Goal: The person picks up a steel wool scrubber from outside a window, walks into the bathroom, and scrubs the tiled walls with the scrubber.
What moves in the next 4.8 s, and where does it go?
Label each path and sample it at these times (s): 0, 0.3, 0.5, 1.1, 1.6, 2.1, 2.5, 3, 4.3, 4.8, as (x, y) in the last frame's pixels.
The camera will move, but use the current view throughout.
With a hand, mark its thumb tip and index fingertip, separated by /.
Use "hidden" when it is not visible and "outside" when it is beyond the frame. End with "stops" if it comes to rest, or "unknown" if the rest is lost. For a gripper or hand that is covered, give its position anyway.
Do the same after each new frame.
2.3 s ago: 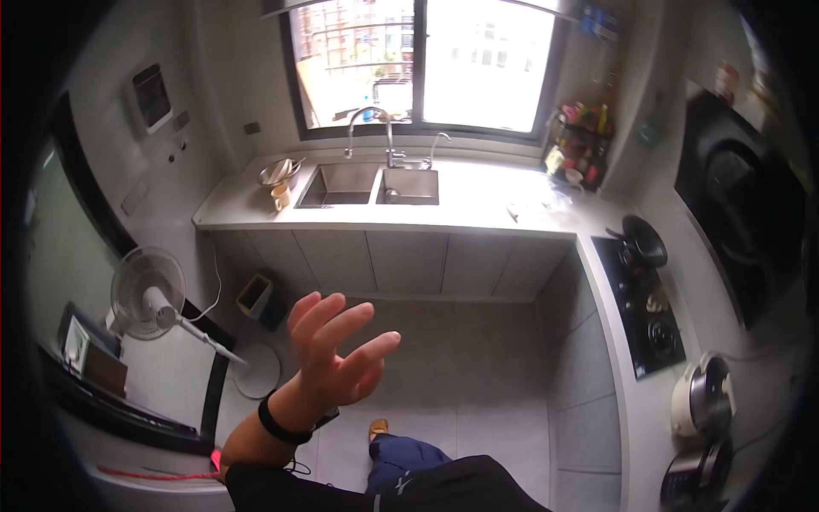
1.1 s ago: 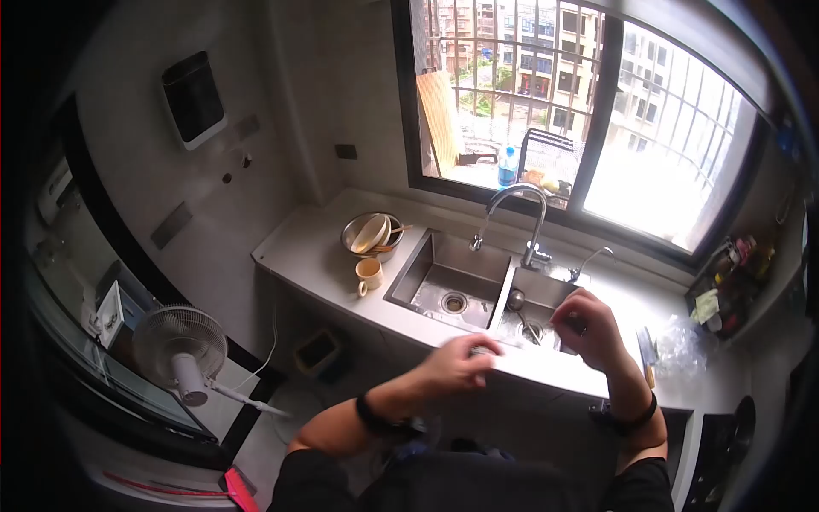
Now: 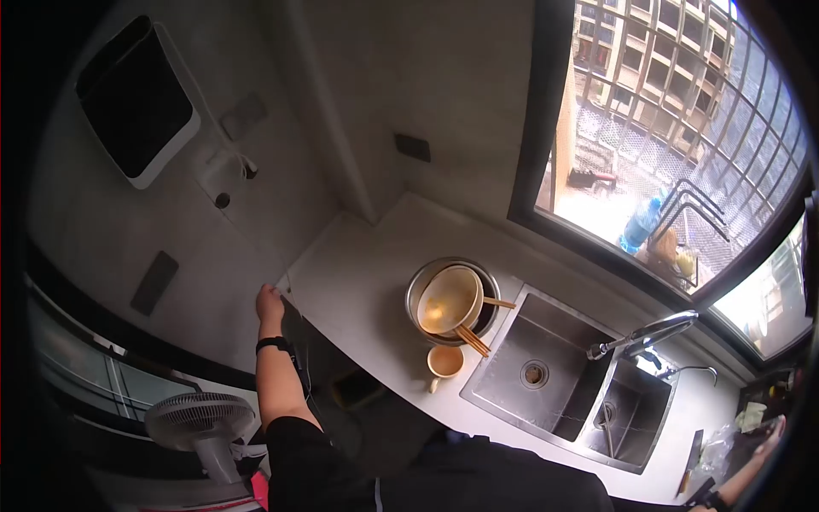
steel wool scrubber: hidden (760, 422) (748, 417) (665, 381) (595, 273) (556, 221) (638, 217) (657, 215) (654, 214) (650, 210)
black-framed sliding window screen: (678, 141) (678, 141) (678, 141) (678, 141) (690, 128) (721, 155) (807, 250) (796, 256) (796, 252) (795, 259)
left hand: (276, 287)/(273, 288) (275, 274)/(272, 275) (327, 290)/(325, 292) (656, 368)/(664, 358) (596, 254)/(597, 249) (560, 211)/(550, 204) (641, 206)/(638, 204) (656, 195)/(656, 202) (657, 202)/(656, 206) (657, 194)/(654, 198)

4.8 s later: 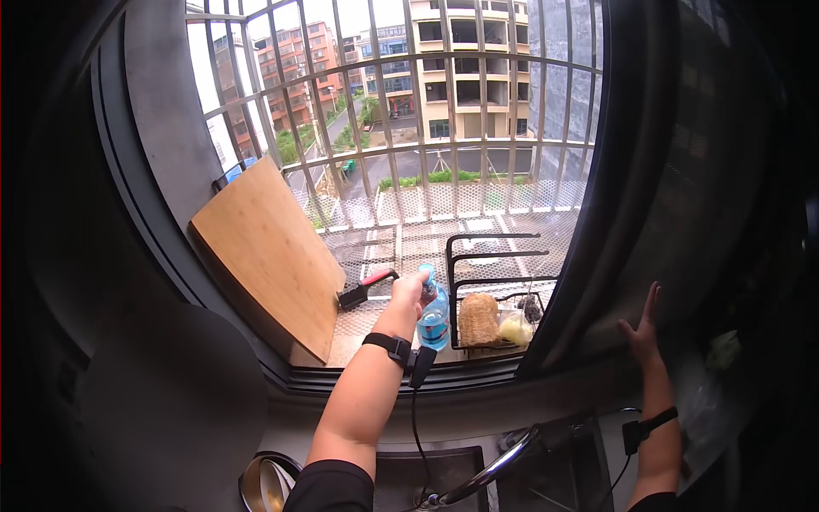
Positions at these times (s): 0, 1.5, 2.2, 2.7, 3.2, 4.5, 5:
steel wool scrubber: (427, 293) (282, 442) hidden hidden hidden hidden hidden
black-framed sliding window screen: (691, 198) (721, 148) (284, 358) (284, 358) (284, 358) (284, 358) hidden
left hand: (426, 269)/(427, 273) (263, 423)/(285, 417) unknown
right hand: (620, 323)/(657, 283) (565, 295)/(585, 273) outside unknown

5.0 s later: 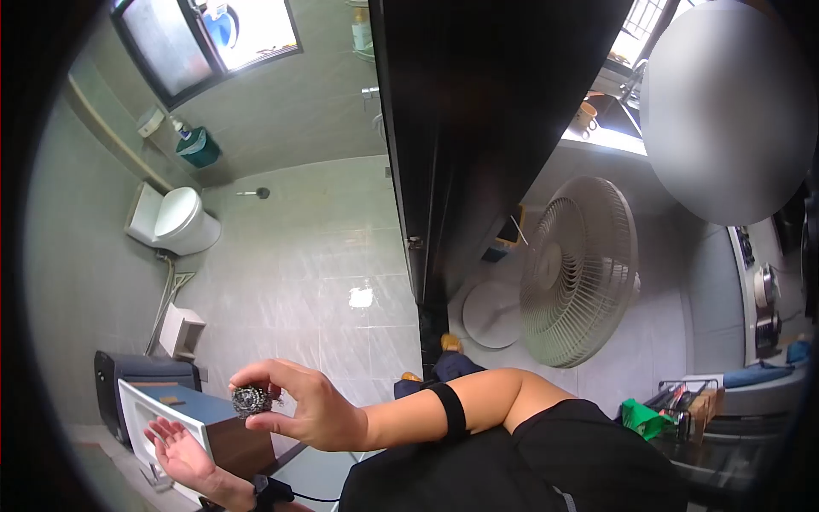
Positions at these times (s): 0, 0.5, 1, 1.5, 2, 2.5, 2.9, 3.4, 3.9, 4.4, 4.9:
steel wool scrubber: (251, 401) (228, 363) (193, 396) (193, 394) (144, 410) (146, 154) hidden hidden hidden hidden hidden
left hand: (152, 434)/(145, 421) (171, 385)/(165, 371) (166, 450)/(159, 439) (165, 440)/(158, 430) (167, 496)/(162, 495) (143, 499)/(142, 502) unknown
right hand: (249, 425)/(238, 382) (223, 383)/(219, 350) (197, 411)/(186, 382) (193, 413)/(186, 381) (153, 424)/(134, 401) (140, 152)/(145, 143) (84, 143)/(84, 135) (46, 214)/(44, 210) (42, 247)/(41, 249) unknown

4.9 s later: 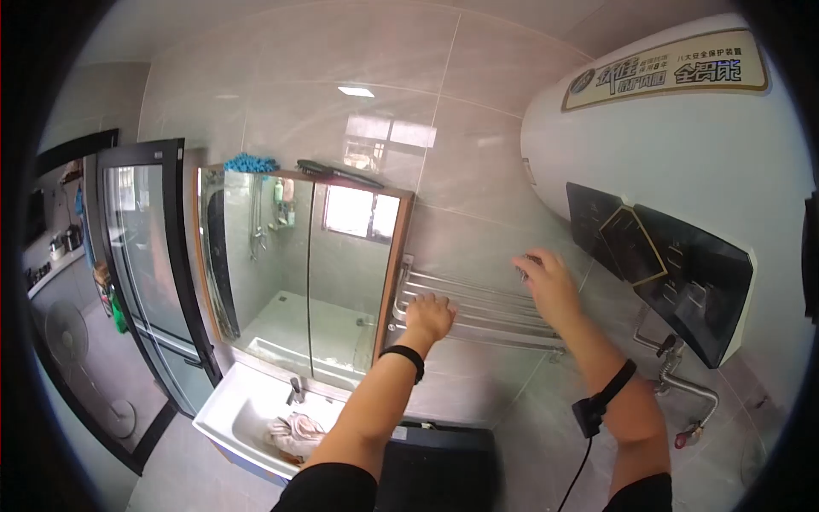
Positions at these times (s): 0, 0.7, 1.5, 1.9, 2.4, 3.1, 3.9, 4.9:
steel wool scrubber: (527, 268) (438, 153) (423, 185) (422, 216) (450, 188) (441, 160) (383, 163) (476, 151)
right hand: (530, 280)/(519, 258) (440, 156)/(439, 147) (427, 195)/(426, 191) (427, 222)/(428, 221) (446, 199)/(446, 196) (439, 170)/(437, 164) (388, 163)/(385, 162) (463, 164)/(464, 164)

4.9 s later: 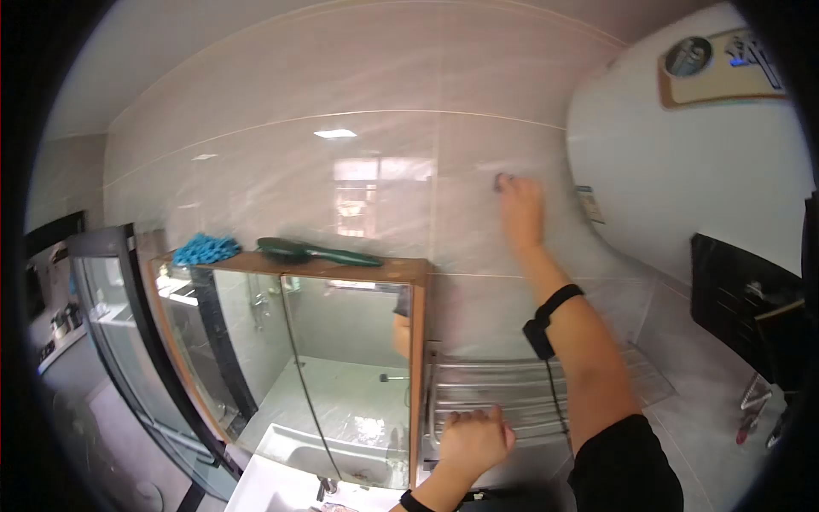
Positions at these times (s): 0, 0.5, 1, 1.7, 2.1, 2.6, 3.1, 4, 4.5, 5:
steel wool scrubber: (502, 183) (547, 221) (531, 225) (530, 262) (574, 254) (516, 252) (536, 279) (589, 253) (553, 264) (639, 279)
right hand: (488, 206)/(488, 205) (549, 227)/(551, 226) (567, 216)/(568, 212) (549, 253)/(550, 256) (581, 257)/(580, 252) (511, 276)/(509, 272) (531, 287)/(525, 280) (568, 261)/(569, 261) (541, 272)/(543, 274) (626, 281)/(630, 276)

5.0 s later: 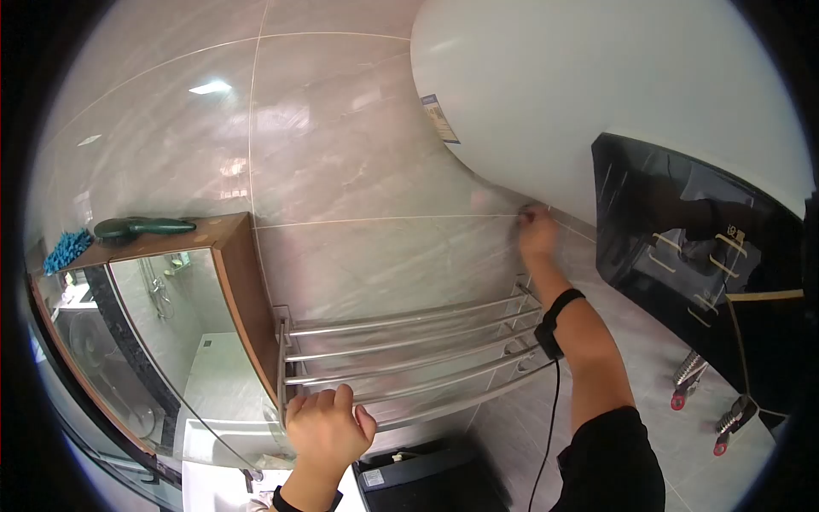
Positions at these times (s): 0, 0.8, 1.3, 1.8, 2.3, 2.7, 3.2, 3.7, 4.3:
steel wool scrubber: (526, 215) (485, 224) (538, 210) (543, 204) (537, 223) (531, 233) (537, 227) (516, 263) (519, 263)
right hand: (510, 218)/(515, 211) (493, 224)/(495, 218) (537, 215)/(541, 210) (537, 214)/(543, 210) (530, 226)/(540, 220) (525, 236)/(538, 229) (526, 232)/(536, 228) (522, 258)/(528, 256) (518, 258)/(524, 262)

